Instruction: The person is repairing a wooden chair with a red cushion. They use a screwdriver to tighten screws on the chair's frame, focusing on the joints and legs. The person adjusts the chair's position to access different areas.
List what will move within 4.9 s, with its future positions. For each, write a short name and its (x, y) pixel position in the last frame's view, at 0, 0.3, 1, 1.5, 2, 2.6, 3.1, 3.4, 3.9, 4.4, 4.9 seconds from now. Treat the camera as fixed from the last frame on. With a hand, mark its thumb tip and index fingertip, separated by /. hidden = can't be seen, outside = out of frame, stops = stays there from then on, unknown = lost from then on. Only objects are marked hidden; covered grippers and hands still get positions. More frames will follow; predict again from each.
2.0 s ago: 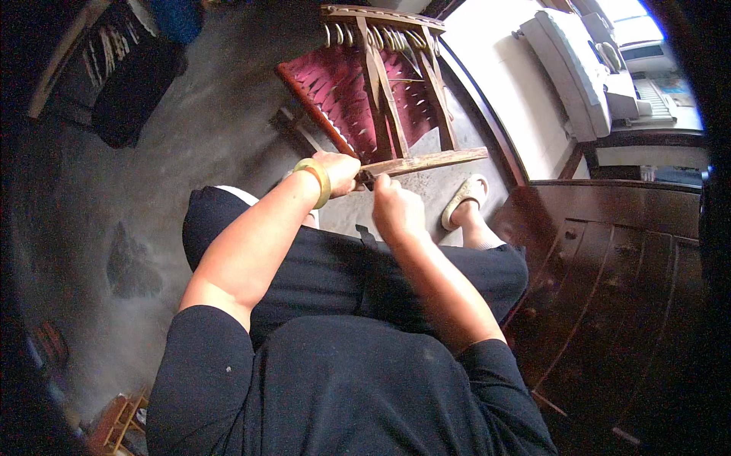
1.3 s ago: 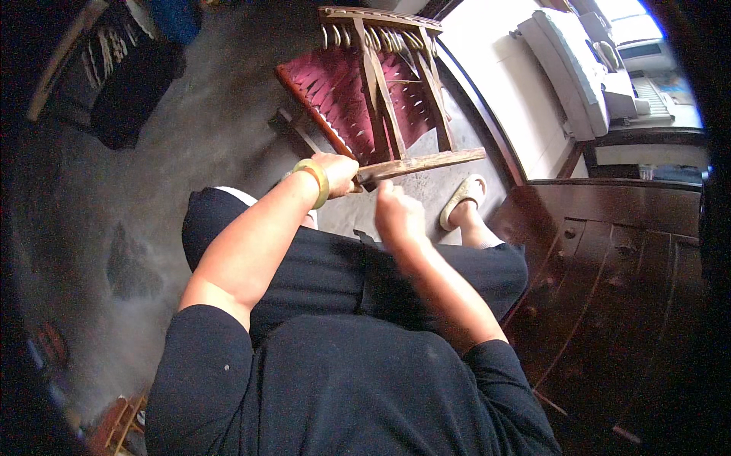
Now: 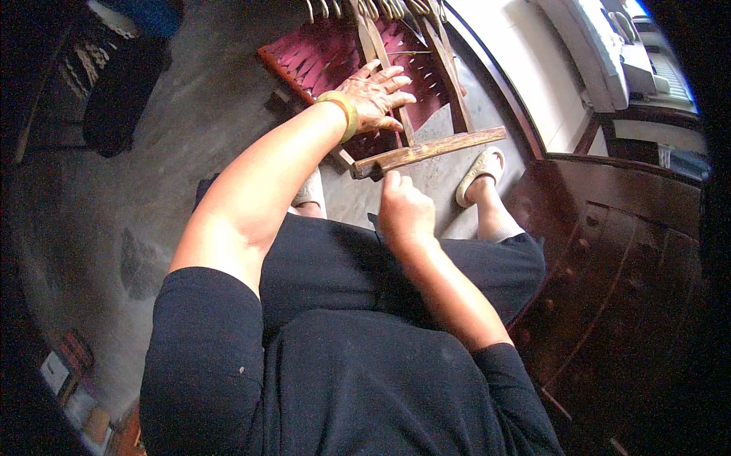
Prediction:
metal hand tool with black and yellow handle: (379, 173) (418, 154) (393, 162) (406, 157) (384, 168) (384, 172) (384, 176) (404, 157) (407, 160) (414, 222) (402, 237)
right hand: (394, 192)/(395, 183) (423, 175)/(424, 172) (403, 178)/(405, 179) (408, 175)/(410, 174) (396, 187)/(398, 180) (386, 180)/(388, 180) (394, 194)/(397, 190) (415, 178)/(417, 173) (414, 179)/(418, 171) (400, 170)/(400, 188) (383, 185)/(383, 198)

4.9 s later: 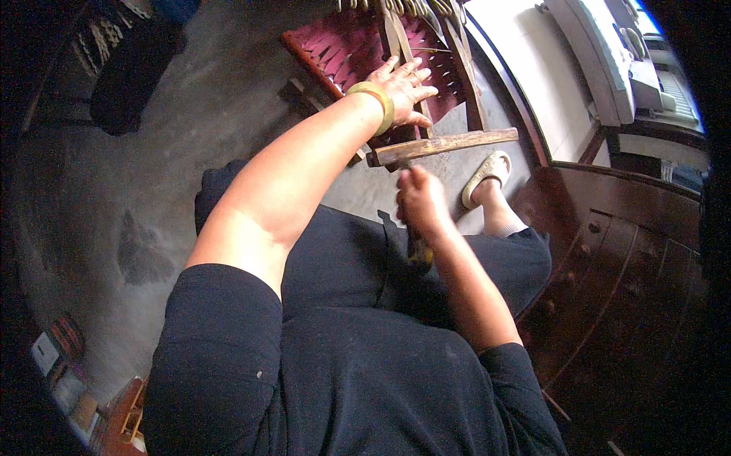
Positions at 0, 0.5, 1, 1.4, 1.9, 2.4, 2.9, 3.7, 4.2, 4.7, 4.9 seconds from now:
metal hand tool with black and yellow handle: (413, 228) (406, 231) (417, 165) (397, 168) (400, 169) (403, 169) (406, 169) (389, 170) (420, 165) (430, 154) (406, 163)
right hand: (397, 174)/(396, 188) (397, 175)/(398, 190) (413, 176)/(416, 172) (399, 185)/(400, 176) (386, 194)/(384, 187) (376, 198)/(374, 190) (410, 185)/(409, 175) (395, 189)/(393, 183) (428, 182)/(431, 177) (436, 176)/(437, 162) (417, 184)/(419, 176)

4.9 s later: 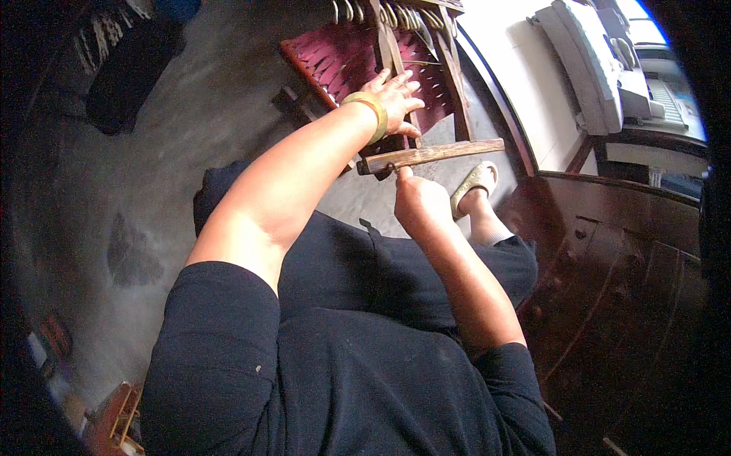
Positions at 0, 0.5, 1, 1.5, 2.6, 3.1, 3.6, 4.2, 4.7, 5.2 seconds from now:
metal hand tool with black and yellow handle: (394, 170) (418, 160) (396, 170) (406, 166) (411, 165) (394, 175) (411, 165) (380, 175) (389, 175) (423, 162)
right hand: (405, 190)/(406, 183) (422, 180)/(424, 166) (404, 189)/(406, 180) (410, 187)/(412, 178) (415, 184)/(417, 180) (402, 195)/(403, 191) (415, 187)/(417, 178) (390, 195)/(391, 186) (400, 190)/(401, 183) (425, 180)/(429, 171)

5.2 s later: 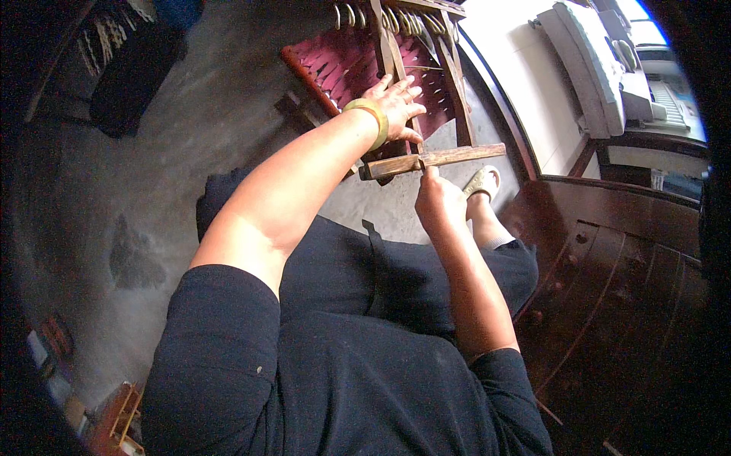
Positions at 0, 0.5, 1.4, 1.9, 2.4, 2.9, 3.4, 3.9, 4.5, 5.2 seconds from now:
metal hand tool with black and yellow handle: (423, 165) (403, 172) (395, 174) (387, 175) (378, 182) (381, 188) (381, 187) (386, 184) (372, 192) (397, 176)
right hand: (424, 183)/(428, 174) (412, 190)/(414, 178) (404, 194)/(406, 188) (394, 197)/(395, 189) (385, 202)/(385, 196) (385, 204)/(391, 203) (386, 201)/(391, 200) (392, 197)/(395, 198) (384, 209)/(387, 206) (397, 195)/(400, 192)

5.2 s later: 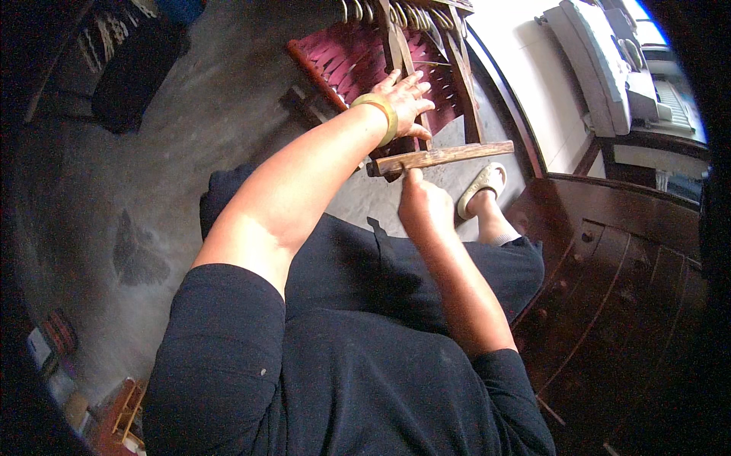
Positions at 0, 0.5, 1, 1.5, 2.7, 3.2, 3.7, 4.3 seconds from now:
metal hand tool with black and yellow handle: (405, 170) (400, 177) (401, 172) (396, 173) (386, 194) (395, 188) (399, 177) (399, 178)
right hand: (405, 189)/(408, 186) (408, 193)/(409, 187) (408, 193)/(410, 186) (400, 195)/(401, 188) (384, 200)/(393, 198) (393, 191)/(399, 193) (406, 193)/(409, 188) (403, 193)/(407, 190)

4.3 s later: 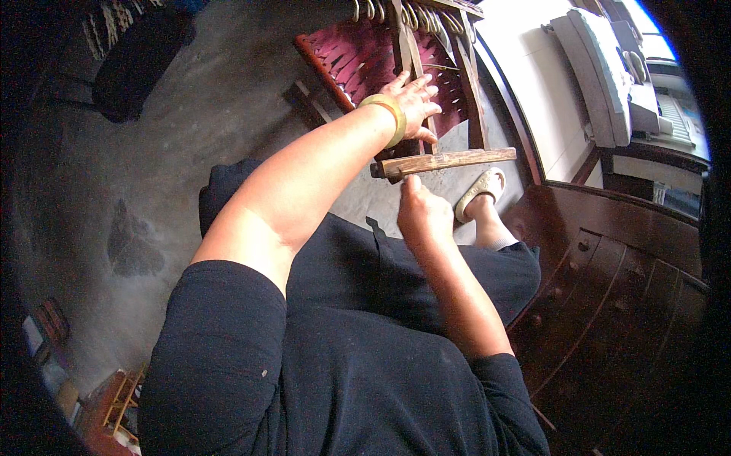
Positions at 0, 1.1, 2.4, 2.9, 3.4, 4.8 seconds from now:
metal hand tool with black and yellow handle: (403, 179) (403, 189) (395, 173) (399, 171) (399, 172) (406, 237)
left hand: (433, 144)/(435, 109) (432, 137)/(440, 106) (390, 175)/(384, 156) stops
right hand: (406, 194)/(411, 191) (403, 199)/(412, 203) (400, 182)/(406, 185) (399, 179)/(408, 182) (399, 176)/(406, 186) (394, 171)/(399, 184)

